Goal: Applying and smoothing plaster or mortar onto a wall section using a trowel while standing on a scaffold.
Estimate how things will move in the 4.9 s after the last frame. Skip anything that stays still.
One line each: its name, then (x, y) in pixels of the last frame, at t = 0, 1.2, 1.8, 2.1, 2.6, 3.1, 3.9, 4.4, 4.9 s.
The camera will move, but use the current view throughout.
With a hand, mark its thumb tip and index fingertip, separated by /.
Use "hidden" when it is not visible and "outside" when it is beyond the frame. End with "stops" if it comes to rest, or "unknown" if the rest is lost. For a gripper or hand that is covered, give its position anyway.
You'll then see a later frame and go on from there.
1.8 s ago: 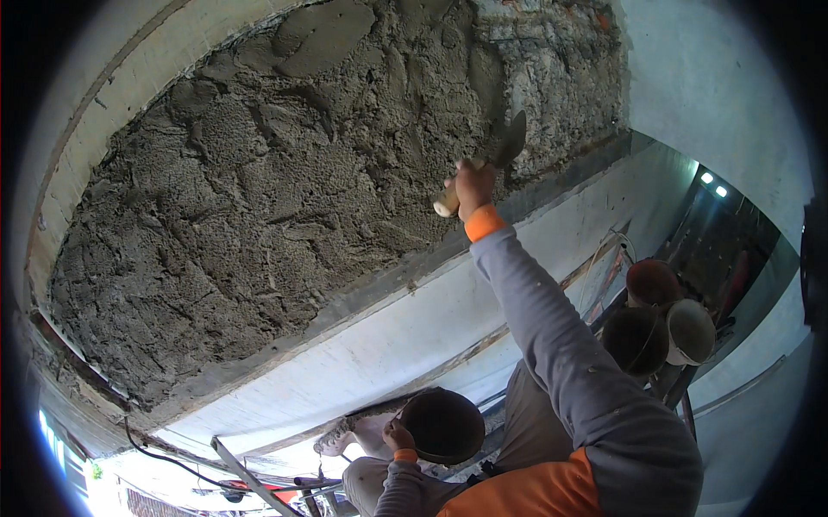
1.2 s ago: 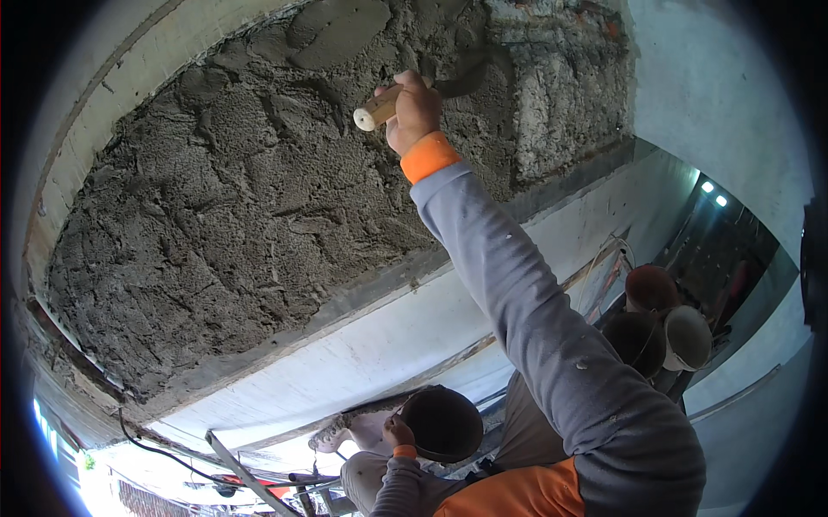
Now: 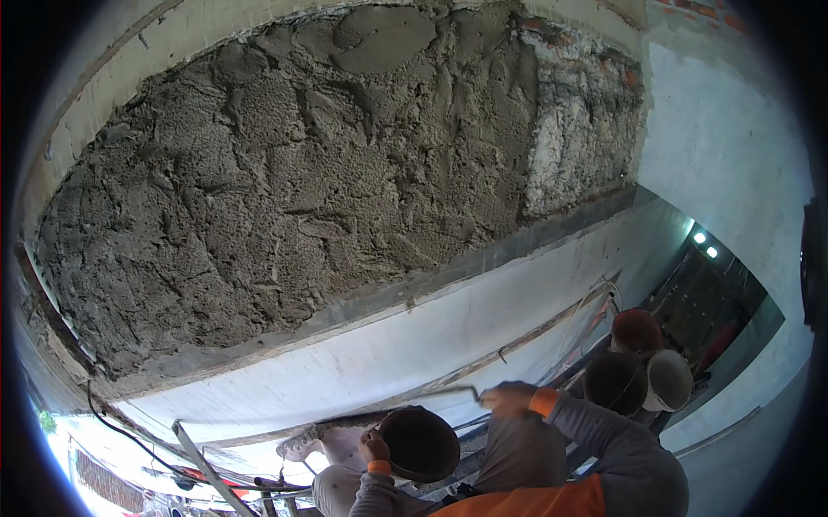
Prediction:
wooden-handled trowel: (468, 390) (439, 452) (429, 439) (441, 438) (438, 437) (461, 440) (438, 455) (435, 431) (441, 431)
right hand: (492, 408)/(484, 398) (447, 454)/(438, 446) (445, 449)/(442, 441) (453, 445)/(448, 437) (453, 448)/(445, 438) (485, 445)/(479, 440) (452, 462)/(452, 461) (446, 435)/(439, 430) (450, 429)/(453, 427)

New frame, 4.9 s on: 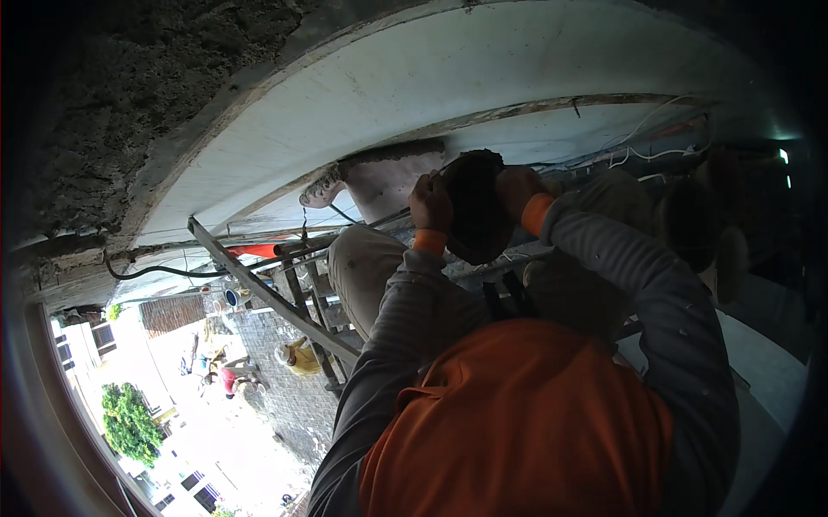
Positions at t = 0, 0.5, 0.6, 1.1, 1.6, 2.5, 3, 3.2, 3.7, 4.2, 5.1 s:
wooden-handled trowel: (492, 185) (500, 191) (506, 197) (499, 222) (524, 170) hidden hidden (533, 24) (474, 216) (501, 219) hidden
dark mortar bucket: (476, 206) (475, 212) (475, 211) (468, 204) (459, 203) (468, 199) stops
left hand: (436, 169)/(439, 179) (436, 175)/(440, 183) (433, 175)/(437, 183) (420, 173)/(425, 182) (401, 176)/(407, 184) (417, 167)/(422, 172) (415, 169)/(421, 175) (409, 171)/(416, 176) (413, 171)/(419, 174) (421, 168)/(425, 169) (427, 168)/(430, 169)
right hand: (503, 185)/(507, 183) (518, 198)/(517, 196) (521, 204)/(518, 201) (504, 229)/(496, 224) (557, 188)/(561, 186) unknown

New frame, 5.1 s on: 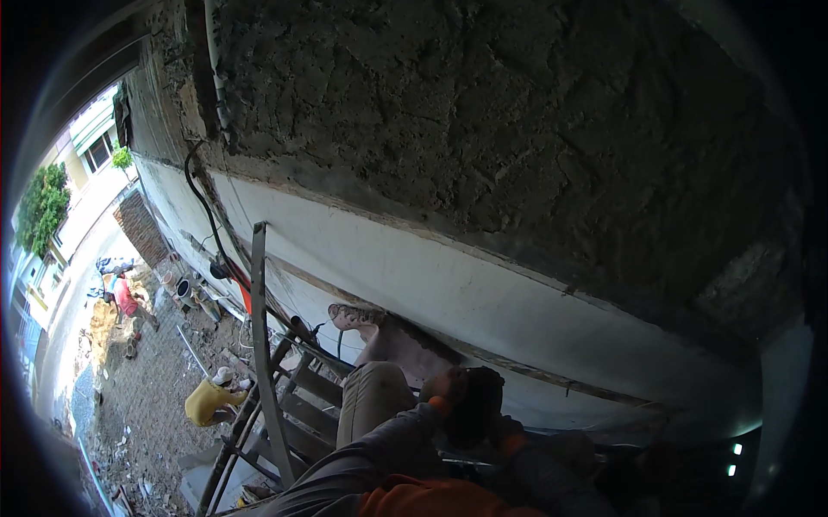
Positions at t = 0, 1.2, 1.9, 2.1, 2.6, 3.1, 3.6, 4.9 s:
wooden-handled trowel: hidden (610, 385) (640, 340) (659, 322) (678, 273) (705, 299) (688, 282) (731, 315)
left hand: (463, 369)/(460, 371) (445, 359)/(442, 369) (455, 365)/(450, 372) (453, 367)/(449, 374) (451, 367)/(448, 372) (449, 369)/(447, 375) (453, 369)/(449, 375) (456, 367)/(454, 373)
right hand: (491, 427)/(495, 418) (601, 422)/(599, 399) (608, 342)/(622, 339) (642, 306)/(646, 312) (668, 273)/(667, 261) (686, 280)/(703, 284) (669, 256)/(670, 259) (707, 291)/(710, 277)

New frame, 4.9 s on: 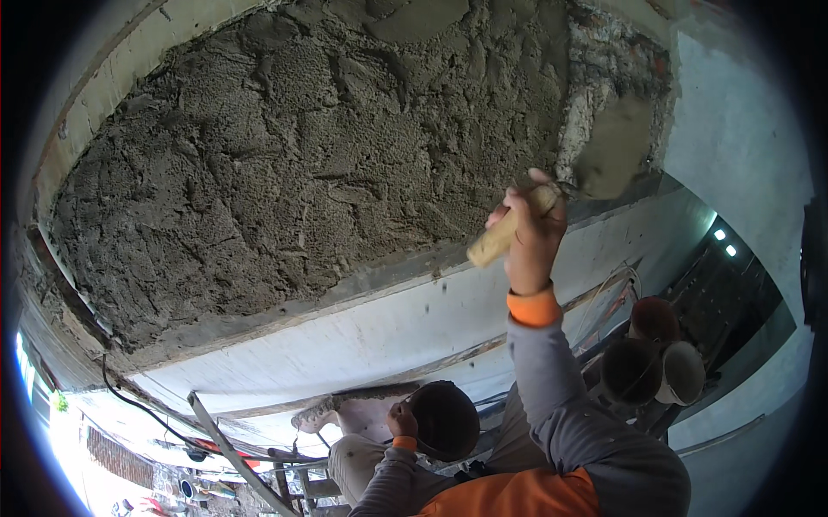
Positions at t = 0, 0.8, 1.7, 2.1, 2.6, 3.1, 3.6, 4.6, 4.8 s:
wooden-handled trowel: (567, 187) (473, 402) (455, 418) (458, 438) (472, 360) (514, 276) (481, 255) (514, 216) (443, 257)
left hand: (404, 399)/(407, 404) (400, 396)/(405, 401) (411, 394)/(414, 397) (407, 395)/(409, 401) (382, 400)/(389, 409) (394, 401)/(399, 409) (399, 403)/(403, 410) (404, 399)/(407, 404) (404, 399)/(407, 403)
right hand: (521, 193)/(519, 178) (497, 420)/(492, 411) (469, 429)/(460, 421) (468, 441)/(467, 445) (490, 391)/(475, 378) (494, 298)/(502, 287) (447, 264)/(459, 260) (469, 205)/(487, 193) (420, 279)/(425, 266)

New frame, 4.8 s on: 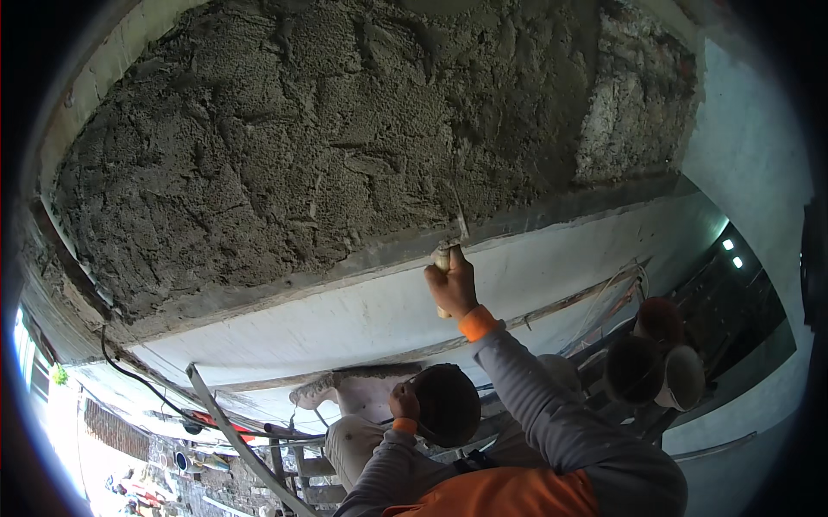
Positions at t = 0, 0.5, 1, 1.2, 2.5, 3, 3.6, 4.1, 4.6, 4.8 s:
wooden-handled trowel: (459, 237) (445, 175) (380, 166) (414, 169) (515, 181) (489, 163) (541, 169) (487, 320) stops
right hand: (433, 257)/(440, 244) (408, 171)/(413, 175) (344, 166)/(347, 167) (430, 170)/(414, 164) (483, 167)/(482, 170) (472, 160)/(470, 163) (515, 187)/(527, 175) (479, 343)/(485, 334) (477, 346)/(479, 340) (477, 346)/(478, 341)

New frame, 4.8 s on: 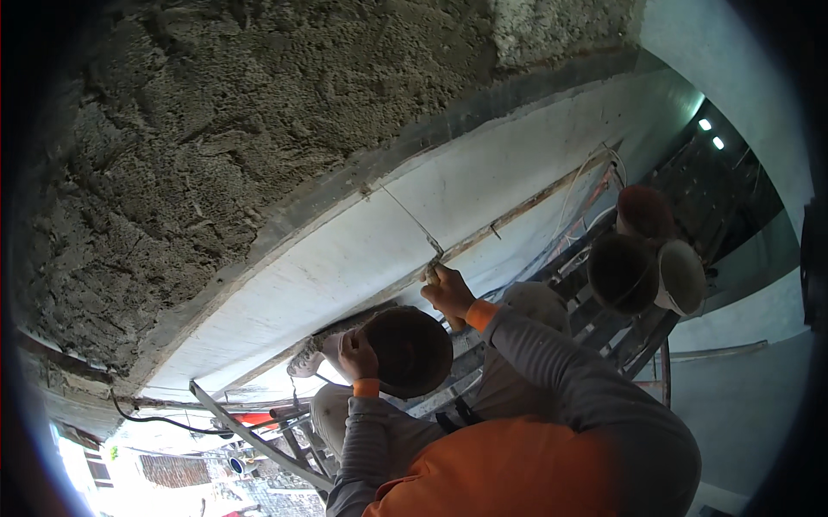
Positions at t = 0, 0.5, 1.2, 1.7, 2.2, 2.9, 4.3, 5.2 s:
wooden-handled trowel: (433, 248) (435, 251) (427, 256) (506, 189) (720, 221) (729, 409) (696, 395) (660, 415)
dark mortar bucket: (406, 352) (394, 330) (424, 299) (528, 254) (664, 289) (680, 408) (663, 386) (629, 404)
left hand: (359, 327)/(358, 330) (359, 313)/(361, 320) (368, 278)/(387, 280) (397, 197)/(458, 187) (686, 191)/(675, 190) (469, 243)/(474, 236) (458, 263)/(459, 251) (463, 267)/(464, 256)
right hand: (426, 285)/(427, 277) (420, 285)/(423, 280) (413, 299)/(407, 287) (464, 243)/(460, 231) (687, 241)/(686, 216) (713, 400)/(712, 402) (683, 386)/(682, 385) (645, 407)/(646, 408)

